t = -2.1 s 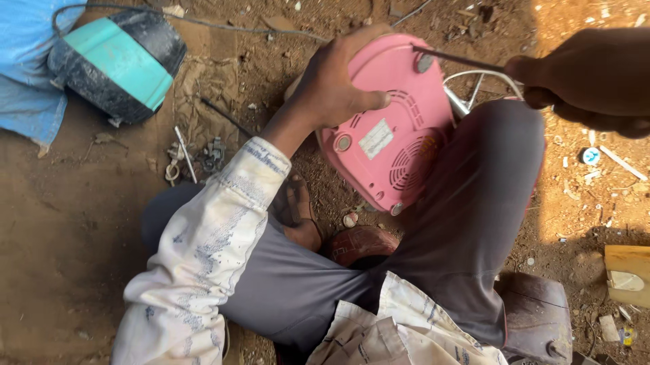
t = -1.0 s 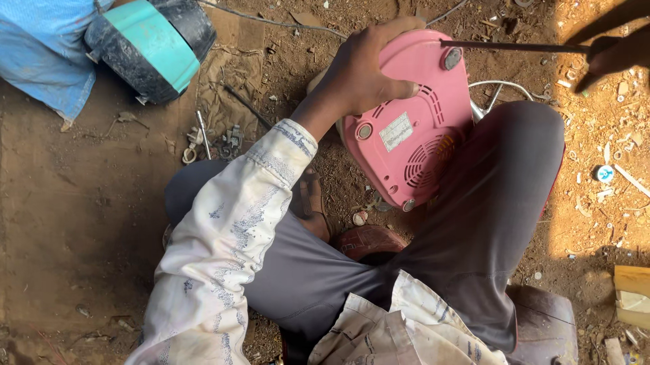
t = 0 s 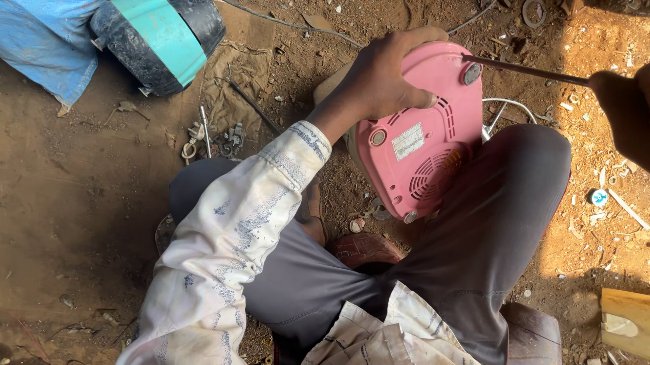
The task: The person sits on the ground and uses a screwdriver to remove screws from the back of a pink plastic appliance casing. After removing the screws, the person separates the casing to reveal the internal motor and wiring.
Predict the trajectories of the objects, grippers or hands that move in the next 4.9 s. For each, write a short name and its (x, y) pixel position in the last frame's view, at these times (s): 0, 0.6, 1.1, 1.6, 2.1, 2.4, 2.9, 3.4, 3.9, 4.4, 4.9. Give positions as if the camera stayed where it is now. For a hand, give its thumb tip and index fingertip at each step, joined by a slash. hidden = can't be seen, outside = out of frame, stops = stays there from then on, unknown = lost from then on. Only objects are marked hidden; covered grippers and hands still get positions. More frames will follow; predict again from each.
pink plastic appliance base cover: (421, 132) (417, 125) (417, 129) (417, 129) (410, 132) (412, 114) (420, 122) (418, 120) (420, 121) (415, 116) (416, 114)
cream appliance housing with motor and wiring: (331, 91) (326, 84) (327, 86) (330, 81) hidden hidden hidden hidden hidden (391, 43) (394, 43)
long screwdriver with dark handle: (564, 78) (568, 74) (552, 88) (551, 86) (540, 91) (584, 68) (570, 98) (574, 97) (575, 100) (555, 103) (565, 108)
left hand: (431, 103)/(439, 36) (425, 94)/(433, 26) (424, 101)/(438, 33) (423, 104)/(437, 39) (434, 87)/(435, 36) (424, 76)/(428, 41) (416, 61)/(425, 35) (417, 54)/(429, 36) (413, 41)/(428, 35) (411, 31)/(428, 37) (413, 24)/(425, 43)
right hand: (562, 86)/(580, 94) (579, 103)/(595, 104) (573, 117)/(615, 124) (582, 109)/(624, 123) (576, 115)/(620, 129) (581, 109)/(607, 113) (580, 125)/(590, 126) (594, 120)/(604, 122) (588, 124)/(597, 122) (590, 128)/(597, 121) (593, 132)/(598, 120)

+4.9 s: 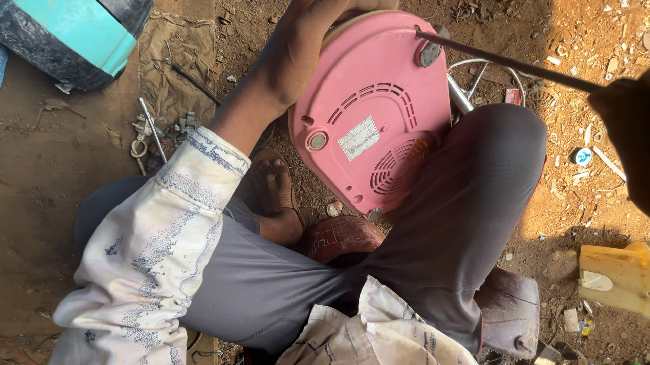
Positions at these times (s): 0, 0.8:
pink plastic appliance base cover: (374, 114) (385, 120)
cream appliance housing with motor and wiring: (339, 28) (342, 47)
long screwdriver with dark handle: (554, 76) (535, 205)
left hand: (356, 5)/(380, 24) (386, 67)/(409, 20)
right hand: (583, 103)/(590, 88) (556, 235)/(557, 211)

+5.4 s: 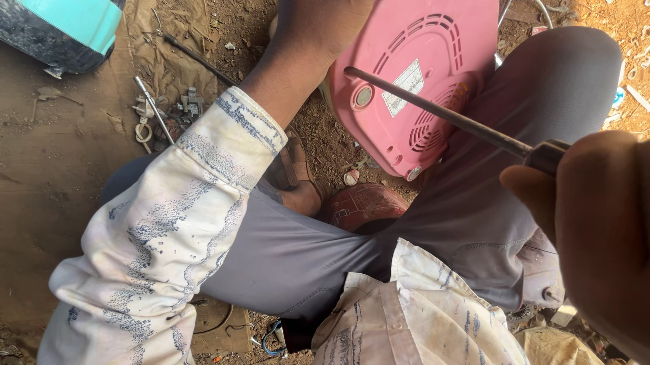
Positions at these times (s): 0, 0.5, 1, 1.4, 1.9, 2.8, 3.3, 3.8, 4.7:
pink plastic appliance base cover: hidden hidden (408, 82) (422, 83) (417, 80) (406, 82) (406, 82) (403, 84) (404, 88)
cream appliance housing with motor and wiring: hidden hidden (321, 101) (333, 89) (330, 80) (329, 46) (322, 81) (319, 82) (316, 98)
long screwdriver with dark handle: (487, 134) (484, 142) (484, 148) (500, 146) (495, 147) (478, 149) (462, 152) (478, 154) (446, 167)
right hand: (504, 197)/(527, 179) (501, 199)/(538, 184) (503, 207)/(570, 186) (497, 204)/(560, 194) (529, 195)/(599, 202) (497, 201)/(544, 166) (492, 190)/(539, 188) (504, 188)/(526, 185) (546, 207)/(534, 178)

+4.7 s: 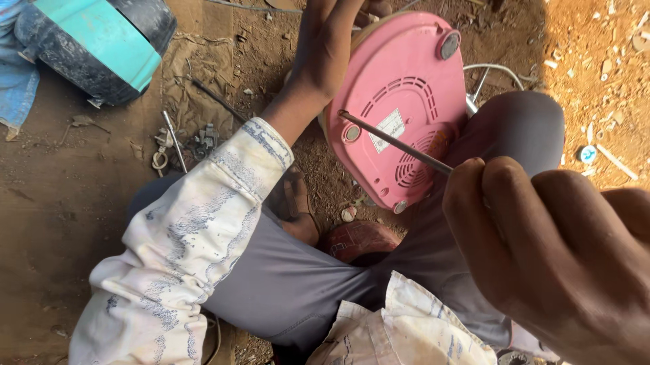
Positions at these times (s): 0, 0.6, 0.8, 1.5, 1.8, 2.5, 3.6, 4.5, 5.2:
cream appliance housing with motor and wiring: (325, 117) (290, 78) (289, 77) (284, 78) (284, 78) (286, 76) (289, 81) stops
long screwdriver with dark handle: (432, 162) (429, 159) (444, 162) (440, 155) (448, 149) (446, 144) (440, 150) (444, 151) (450, 154)
right hand: (511, 194)/(499, 168) (454, 194)/(486, 174) (478, 193)/(507, 184) (454, 192)/(485, 167) (476, 178)/(513, 177) (463, 180)/(503, 159) (498, 170)/(480, 138) (478, 189)/(506, 158) (477, 182)/(516, 166)

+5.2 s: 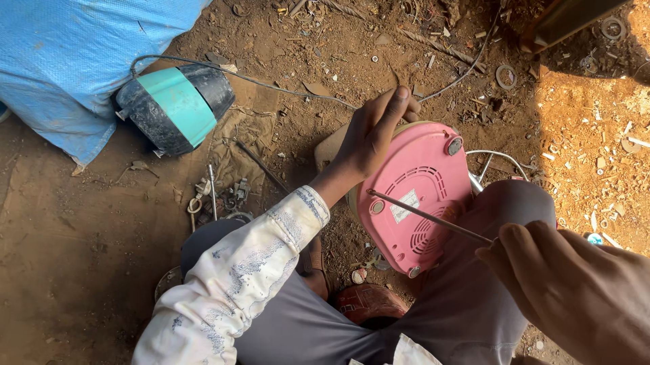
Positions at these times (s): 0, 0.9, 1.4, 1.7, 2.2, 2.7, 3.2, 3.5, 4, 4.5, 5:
pink plastic appliance base cover: (416, 196) (394, 158) (383, 161) (382, 155) (375, 153) (377, 147) (377, 148) (380, 151) (383, 147) (397, 141) (422, 121)
cream appliance housing with motor and wiring: (331, 152) (376, 218) (374, 221) hidden hidden hidden hidden hidden hidden (356, 154) (356, 154)
left hand: (399, 93)/(412, 114) (349, 94)/(340, 97) (356, 106)/(342, 92) (349, 100)/(345, 102) (320, 112)/(308, 120) (335, 140)/(297, 124) (326, 130)/(293, 123) (329, 113)/(288, 118) (339, 104)/(308, 116) (307, 86)/(320, 105) (341, 88)/(350, 79)
right hand: (484, 258)/(518, 249) (597, 259)/(608, 254) (445, 176)/(440, 181) (449, 163)/(442, 175) (446, 150)/(452, 155) (451, 147)/(463, 146) (437, 162)/(453, 161) (451, 159)/(457, 154) (464, 156)/(468, 152) (493, 138)/(483, 129) (549, 126)/(528, 121)

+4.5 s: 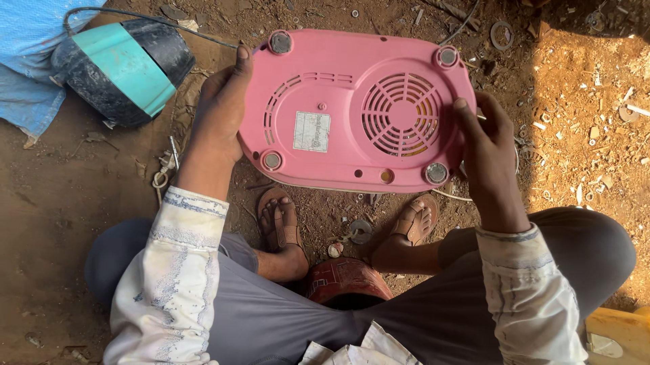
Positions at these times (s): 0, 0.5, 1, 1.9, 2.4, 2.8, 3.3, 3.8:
pink plastic appliance base cover: (355, 112) (378, 87) (385, 98) (164, 224) (76, 273) (73, 245) (90, 232) (90, 232)
cream appliance housing with motor and wiring: (355, 190) (355, 190) (355, 190) (355, 190) (355, 190) (355, 190) (330, 134) (321, 136)
left hand: (239, 50)/(263, 74) (261, 49)/(284, 39) (280, 65)/(293, 60) unknown
right hand: (459, 104)/(451, 94) (520, 86)/(497, 81) (520, 94)/(487, 81) (437, 111)/(432, 107) (457, 109)/(458, 109) (434, 144)/(434, 134) (408, 155)/(424, 128) (405, 163)/(415, 168)

